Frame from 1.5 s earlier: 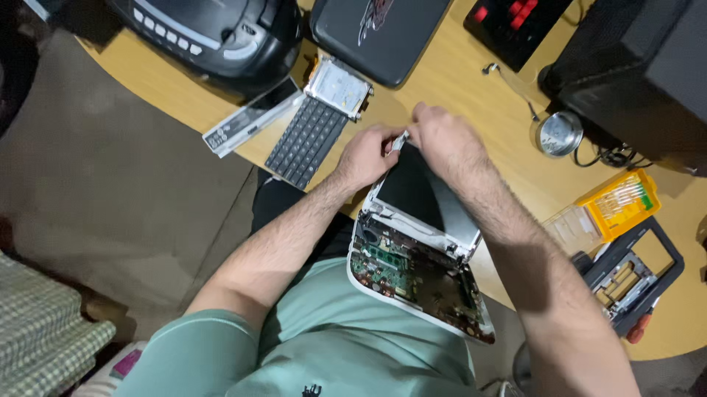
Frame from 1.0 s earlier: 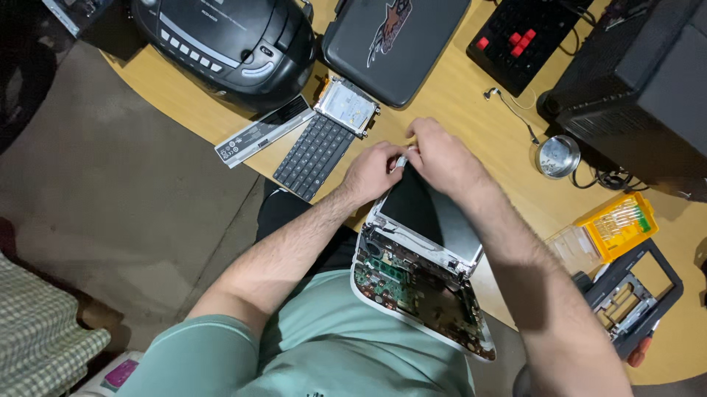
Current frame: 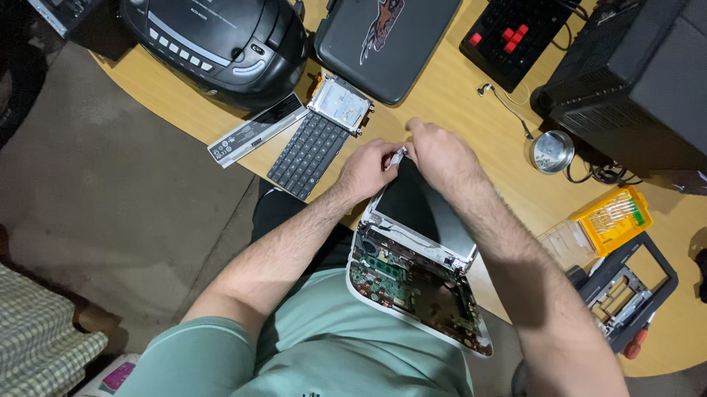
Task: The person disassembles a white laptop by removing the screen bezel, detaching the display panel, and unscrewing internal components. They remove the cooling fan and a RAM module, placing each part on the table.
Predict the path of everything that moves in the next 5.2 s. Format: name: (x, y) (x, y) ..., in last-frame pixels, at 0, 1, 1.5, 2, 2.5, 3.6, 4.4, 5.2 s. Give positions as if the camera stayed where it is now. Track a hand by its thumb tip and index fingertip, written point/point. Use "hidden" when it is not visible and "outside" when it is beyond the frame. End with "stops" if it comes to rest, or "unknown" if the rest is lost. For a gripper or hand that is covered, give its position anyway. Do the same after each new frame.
laptop display panel: (422, 210) (424, 205) (434, 201) (434, 201) (434, 201) (439, 204) (424, 197) (421, 196)
orange precision screwdriver: hidden (433, 170) (449, 190) (440, 205) (460, 215) (559, 252) (500, 274) (499, 275)
left hand: (396, 168)/(401, 150) (400, 170)/(403, 157) (412, 186)/(410, 180) (419, 200)/(418, 202) (428, 222)/(438, 211) (391, 203)/(395, 190) (472, 255)/(499, 231) (468, 252)/(493, 231)
right hand: (410, 147)/(411, 130) (426, 171)/(431, 152) (432, 194)/(432, 175) (431, 205)/(433, 200) (446, 221)/(452, 210) (559, 253)/(563, 252) (490, 271)/(494, 270) (491, 270)/(495, 269)

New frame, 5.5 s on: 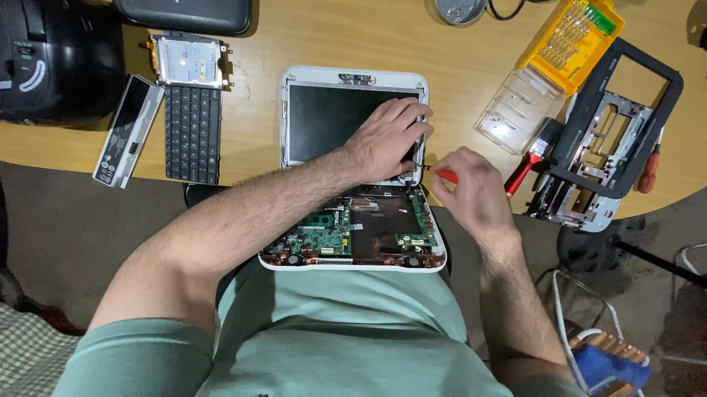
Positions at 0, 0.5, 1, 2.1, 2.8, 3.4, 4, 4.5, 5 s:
orange precision screwdriver: (444, 173) (432, 166) (429, 164) hidden (451, 175) (463, 178) (456, 186) (457, 187) (462, 174)
left hand: (414, 166)/(429, 128) (413, 170)/(427, 130) (415, 170)/(425, 133) (415, 169)/(428, 131) (413, 170)/(424, 138) (427, 161)/(424, 157) (513, 111)/(514, 100) (513, 107)/(514, 90) (319, 56)/(322, 62)
right hand: (433, 173)/(436, 170) (423, 169)/(430, 150) (430, 166)/(425, 150) (428, 168)/(436, 152) (445, 178)/(448, 165) (458, 180)/(467, 164) (450, 185)/(456, 180) (451, 185)/(456, 183) (473, 176)/(468, 164)

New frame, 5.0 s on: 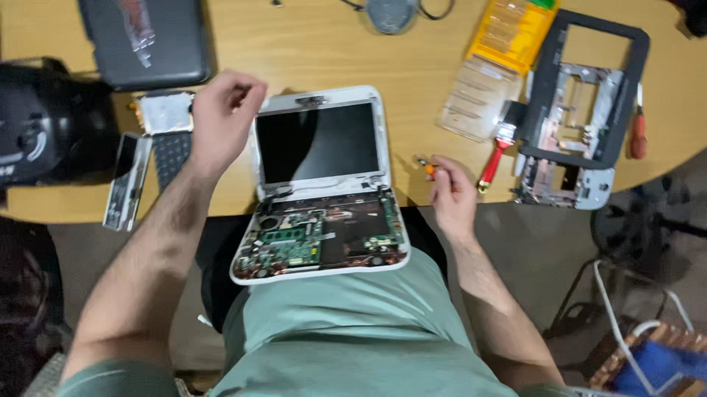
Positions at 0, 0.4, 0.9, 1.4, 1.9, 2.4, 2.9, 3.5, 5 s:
white laptop: (321, 194) (321, 194) (331, 197) (333, 193) (315, 155) (307, 145) (305, 141) (312, 201) (308, 202)
laptop display panel: (317, 143) (317, 143) (315, 146) (320, 142) (304, 97) (302, 96) (298, 82) (302, 144) (303, 153)
orange precision screwdriver: (430, 170) (400, 156) (392, 149) (369, 139) stops
left hand: (260, 86)/(264, 90) (248, 169)/(249, 162) (249, 166)/(253, 152) (262, 178)/(260, 160) (248, 150)/(235, 120) (234, 139)/(223, 118) (240, 131)/(224, 107) (251, 184)/(245, 163) (272, 197)/(268, 118)
right hand: (441, 170)/(435, 160) (419, 162)/(413, 143) (407, 147)/(412, 131) (384, 171)/(390, 148) (377, 145)/(381, 108) (365, 142)/(377, 102) (363, 134)/(372, 94) (360, 176)/(363, 150) (345, 186)/(313, 127)

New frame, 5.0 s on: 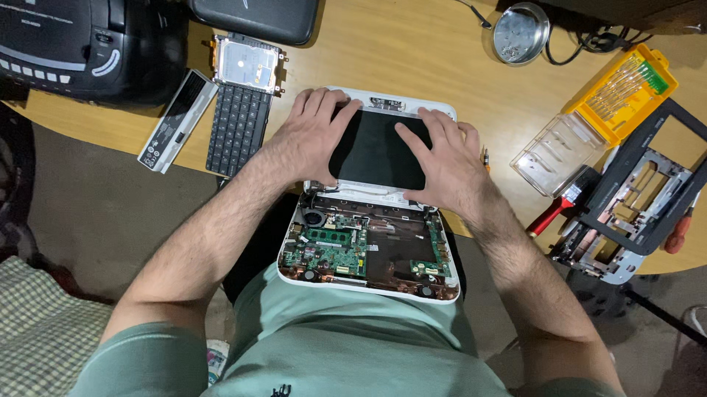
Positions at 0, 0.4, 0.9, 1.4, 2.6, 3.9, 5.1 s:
white laptop: (372, 203) (372, 205) (375, 202) (375, 202) (375, 202) (377, 201) (382, 131)
laptop display panel: (378, 150) (375, 149) (378, 148) (382, 149) (373, 223) (369, 228) (370, 164)
left hand: (329, 183)/(357, 104) (346, 158)/(349, 97) (315, 131)/(322, 122) (316, 136)/(320, 125) (296, 223)/(309, 224) (312, 207)/(311, 186) (309, 148)/(302, 111)
right hand: (408, 196)/(400, 128) (410, 195)/(397, 119) (411, 194)/(415, 118) (445, 167)/(450, 148) (437, 236)/(437, 223) (440, 240)/(432, 237) (429, 179)/(421, 171)

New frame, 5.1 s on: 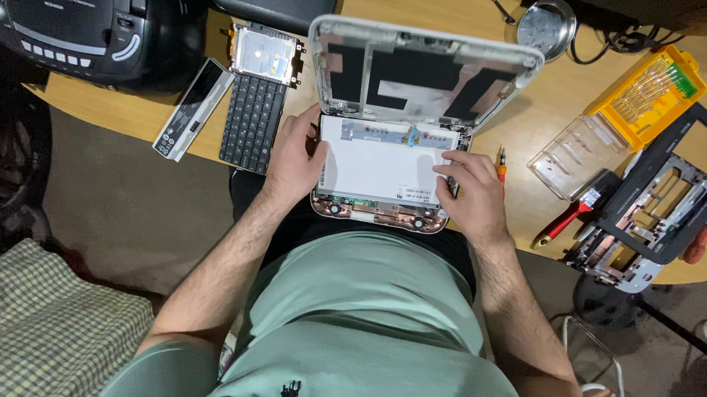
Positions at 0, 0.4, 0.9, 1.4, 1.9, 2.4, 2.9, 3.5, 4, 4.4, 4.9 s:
orange precision screwdriver: (502, 169) (502, 169) (502, 169) (501, 178) (505, 177) (463, 176) (459, 162) (451, 164) (445, 167) (444, 167) (444, 161)
left hand: (323, 142)/(318, 105) (318, 148)/(315, 134) (316, 149)/(319, 137) (357, 164)/(357, 151) (405, 159)/(403, 147) (409, 144)/(407, 144) (409, 142)/(409, 142) stops
right hand: (443, 178)/(435, 170) (443, 183)/(456, 160) (441, 187)/(462, 161) (495, 182)/(506, 169) (503, 186)/(502, 176) (450, 176)/(454, 172) (434, 159)/(447, 156) (428, 160)/(445, 161) (422, 161)/(442, 160) (423, 162)/(432, 162) (421, 156)/(435, 161)

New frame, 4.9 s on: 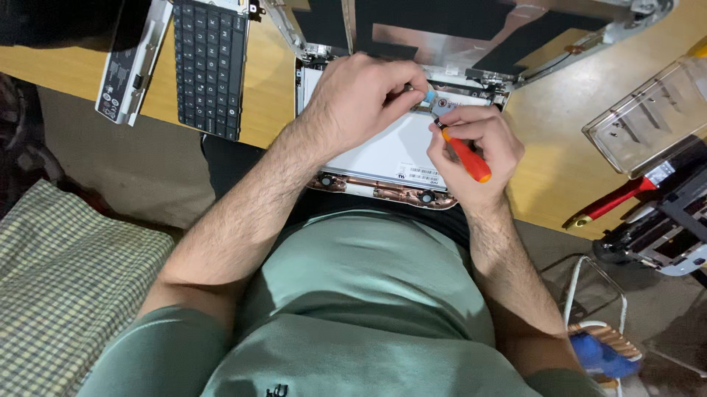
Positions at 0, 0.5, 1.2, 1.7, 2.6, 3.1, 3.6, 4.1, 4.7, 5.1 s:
orange precision screwdriver: (463, 152) (463, 153) (462, 155) (458, 155) (447, 150) (445, 151) (458, 158) stops
right hand: (435, 122)/(452, 134) (434, 125)/(451, 140) (432, 124)/(451, 141) (433, 123)/(450, 141) (420, 121)/(440, 136) (420, 122)/(438, 135) (432, 122)/(453, 144) (432, 120)/(453, 143) (432, 120)/(451, 142) (427, 125)/(446, 140)

